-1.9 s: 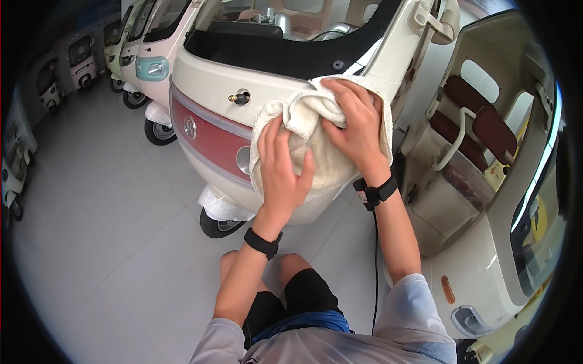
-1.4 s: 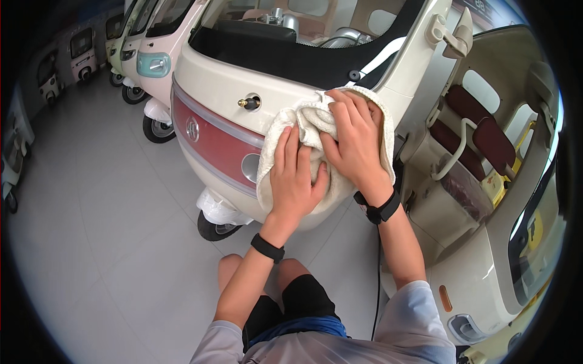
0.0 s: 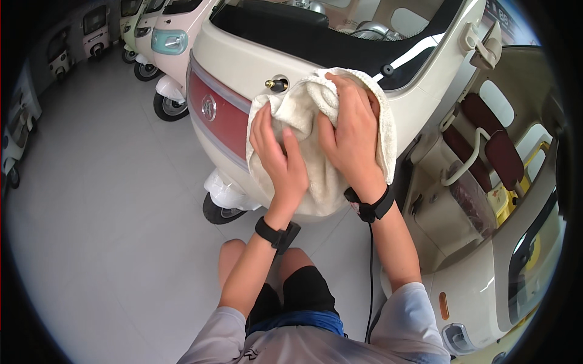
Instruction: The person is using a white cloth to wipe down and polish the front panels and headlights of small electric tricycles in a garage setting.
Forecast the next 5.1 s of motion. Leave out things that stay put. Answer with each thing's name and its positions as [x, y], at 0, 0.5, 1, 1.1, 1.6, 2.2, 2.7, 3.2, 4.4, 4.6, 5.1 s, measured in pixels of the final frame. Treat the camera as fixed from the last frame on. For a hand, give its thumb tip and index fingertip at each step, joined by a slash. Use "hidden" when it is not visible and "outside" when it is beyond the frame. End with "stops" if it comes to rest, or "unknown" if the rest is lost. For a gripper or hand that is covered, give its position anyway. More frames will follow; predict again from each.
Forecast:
white cloth: [317, 141] [314, 135] [311, 131] [311, 131] [325, 134] [364, 127] [326, 177] [318, 181] [322, 183] [347, 159] [329, 183]
left hand: [297, 131]/[274, 106] [280, 93]/[266, 86] [279, 91]/[263, 85] [270, 101]/[246, 95] [318, 162]/[302, 129] [344, 128]/[343, 92] [312, 192]/[313, 167] [305, 198]/[319, 179] [318, 200]/[336, 187] [337, 174]/[356, 150] [331, 196]/[343, 179]
right hand: [326, 117]/[333, 84] [330, 128]/[339, 108] [325, 126]/[336, 105] [327, 118]/[348, 90] [344, 134]/[354, 90] [378, 125]/[394, 90] [329, 187]/[354, 169] [333, 192]/[353, 174] [361, 184]/[361, 173] [397, 144]/[394, 135] [380, 178]/[369, 170]

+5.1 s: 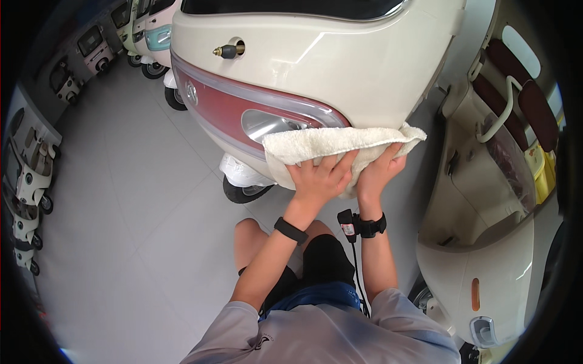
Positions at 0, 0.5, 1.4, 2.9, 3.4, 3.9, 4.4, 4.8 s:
white cloth: [339, 148] [330, 176] [319, 174] [325, 189] [321, 187] [323, 182] [328, 180] [330, 180]
left hand: [344, 163]/[354, 141] [342, 189]/[345, 177] [324, 187]/[317, 168] [320, 195]/[313, 178] [323, 193]/[313, 174] [318, 192]/[321, 173] [323, 193]/[322, 179] [327, 194]/[325, 178]
right hand: [400, 137]/[387, 128] [365, 169]/[360, 165] [359, 168]/[359, 157] [331, 179]/[347, 167] [336, 180]/[345, 168] [340, 177]/[351, 164] [342, 175]/[354, 162] [345, 174]/[358, 160]

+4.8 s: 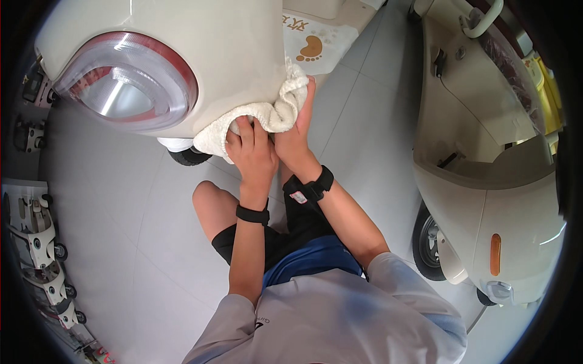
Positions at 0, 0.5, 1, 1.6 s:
white cloth: [257, 113] [263, 115] [262, 120] [274, 128]
left hand: [265, 131]/[253, 112] [269, 134]/[264, 116] [271, 135]/[263, 122] [272, 141]/[280, 128]
right hand: [269, 100]/[285, 74] [271, 97]/[291, 71] [283, 100]/[299, 78] [285, 107]/[295, 91]

